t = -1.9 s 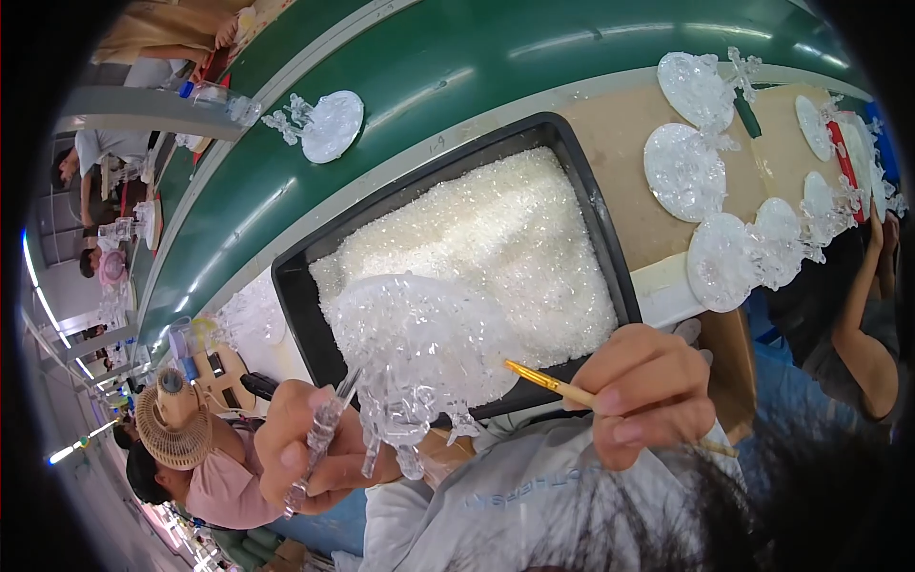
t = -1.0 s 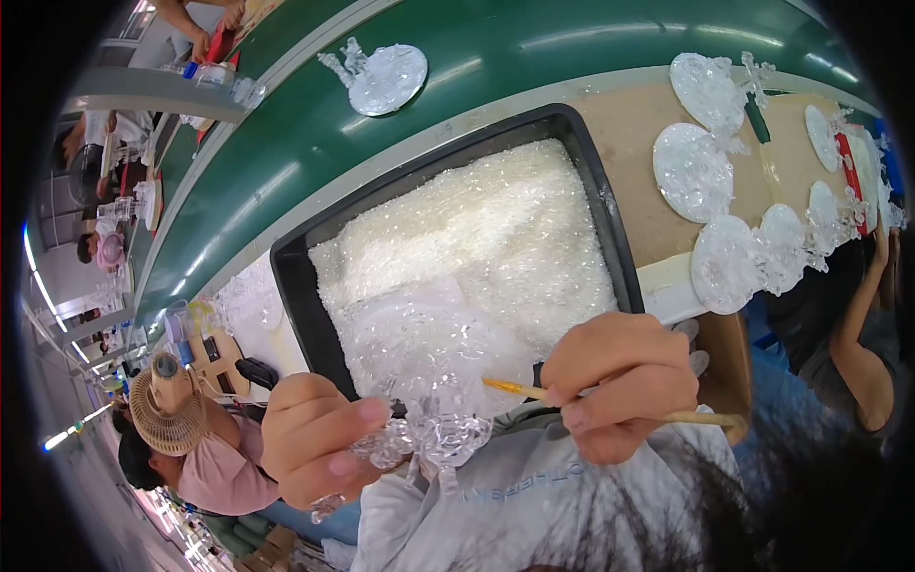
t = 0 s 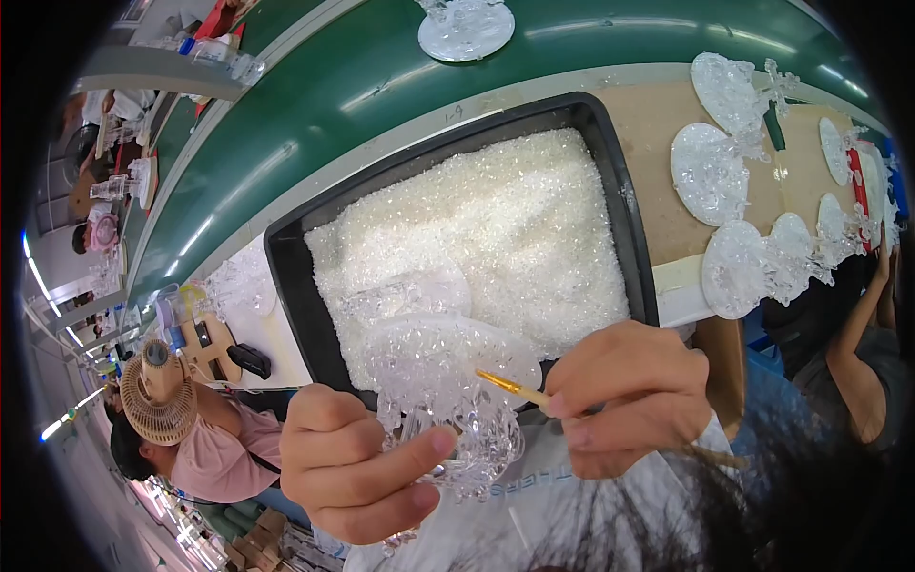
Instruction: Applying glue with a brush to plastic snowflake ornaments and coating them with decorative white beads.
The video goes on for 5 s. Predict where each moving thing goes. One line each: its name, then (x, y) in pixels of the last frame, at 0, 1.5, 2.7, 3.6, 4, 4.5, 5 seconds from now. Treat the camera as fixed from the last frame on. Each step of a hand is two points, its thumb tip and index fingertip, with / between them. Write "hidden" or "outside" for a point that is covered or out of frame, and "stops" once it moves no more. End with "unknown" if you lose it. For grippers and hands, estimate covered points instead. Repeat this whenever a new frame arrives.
thin wooden glue brush: (575, 409) (741, 74) (543, 309) (551, 189) (584, 170) (593, 254) (630, 309)
clear plastic ornament with round base: (449, 389) (311, 110) (370, 137) stops
clear plastic ornament with round base: (415, 295) (415, 295) (381, 310) (460, 243) (477, 245) (467, 242) (473, 220)
clear plastic ornament with round base: (465, 27) (465, 27) (508, 316) stops
left hand: (432, 473)/(439, 479) (229, 14)/(232, 15) (348, 298)/(349, 281) (440, 325)/(446, 306) (437, 324)/(445, 311) (448, 341)/(464, 324) (446, 326)/(417, 286)
right hand: (551, 455)/(576, 422) (775, 49)/(747, 23) (542, 306)/(523, 289) (514, 191)/(430, 137) (555, 211)/(454, 116) (568, 269)/(450, 180) (588, 333)/(500, 182)

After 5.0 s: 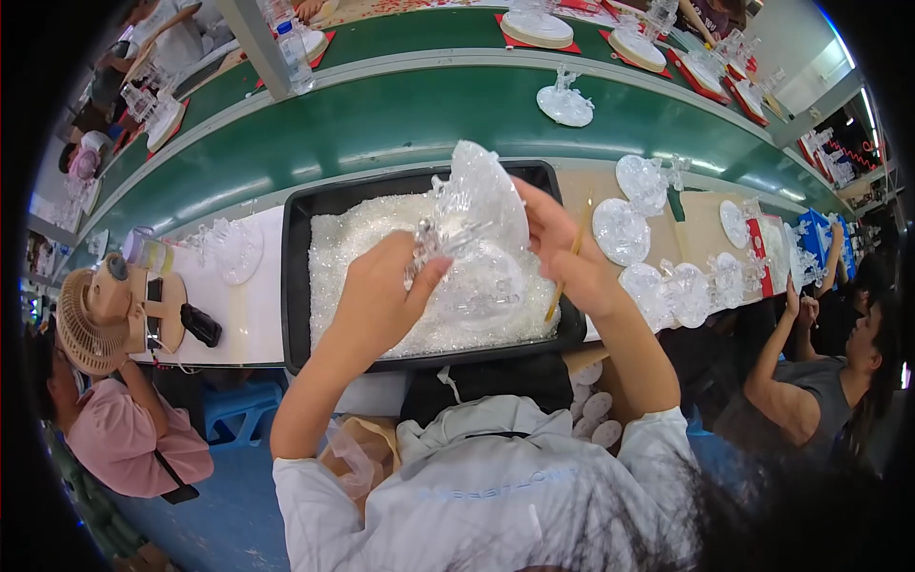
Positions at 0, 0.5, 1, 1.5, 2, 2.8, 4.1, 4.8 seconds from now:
thin wooden glue brush: (570, 257) (581, 260) (576, 282) (566, 250) (588, 220) (602, 213) (450, 325) (452, 310)
clear plastic ornament with round base: (475, 207) (488, 208) (477, 204) (467, 166) (463, 179) (436, 177) (369, 177) (401, 182)
left hand: (440, 275)/(428, 239) (429, 271)/(426, 262) (421, 268)/(418, 261) (411, 231)/(345, 151) (400, 207)/(398, 176) (395, 197)/(398, 172) (341, 192)/(340, 180) (342, 221)/(339, 196)
right hand: (545, 270)/(501, 181) (561, 238)/(538, 165) (555, 262)/(505, 171) (551, 268)/(493, 150) (582, 185)/(554, 126) (620, 163)/(556, 127) (427, 342)/(434, 315) (434, 326)/(442, 295)

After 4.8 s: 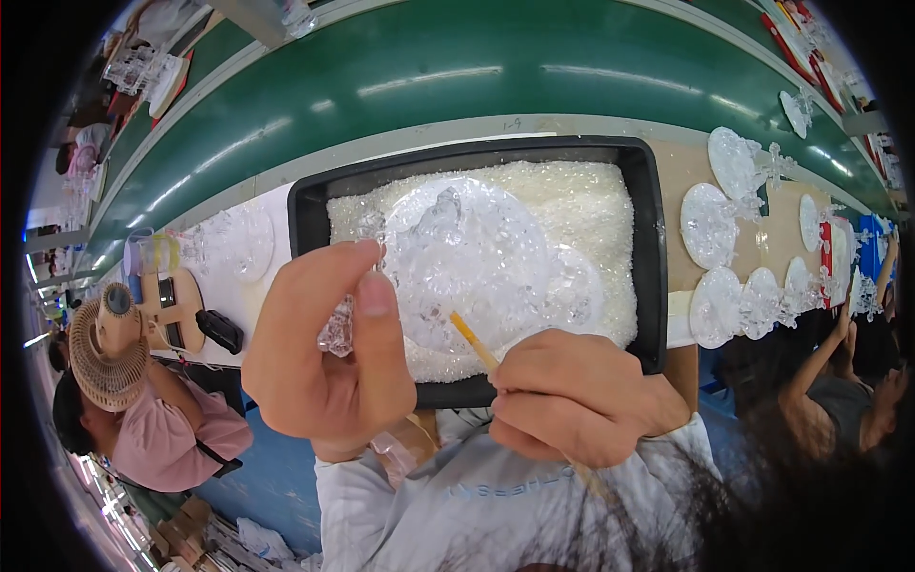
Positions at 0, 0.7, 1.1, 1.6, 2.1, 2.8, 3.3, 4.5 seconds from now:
thin wooden glue brush: (526, 403) (508, 421) (489, 417) (542, 424) (572, 376) (569, 372) (564, 384) (562, 393)
clear plastic ornament with round base: (457, 260) (440, 285) (434, 287) (439, 276) (437, 254) (446, 274) (451, 285) (445, 296)
left hand: (361, 281)/(350, 250) (361, 230)/(357, 195) (359, 224)/(349, 185) (368, 250)/(359, 211) (381, 302)/(369, 252) (414, 312)/(390, 263) (421, 313)/(406, 272) (407, 282)/(387, 267)
right hand: (501, 413)/(516, 391) (484, 425)/(493, 419) (475, 413)/(469, 408) (511, 441)/(535, 433) (549, 388)/(563, 388) (537, 374)/(543, 373) (533, 381)/(536, 382) (531, 398)/(547, 396)

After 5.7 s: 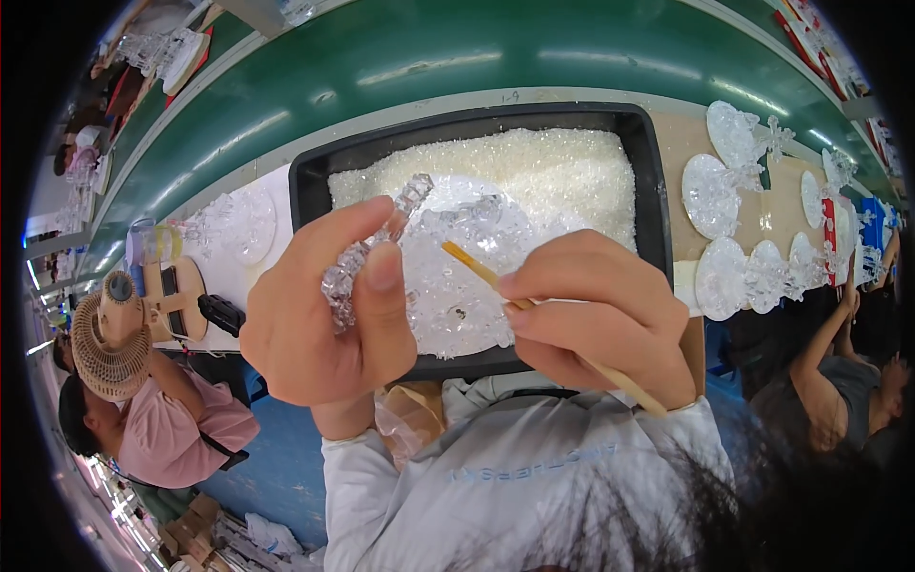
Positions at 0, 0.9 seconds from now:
left hand: (383, 228)/(361, 220) (363, 230)/(337, 197)

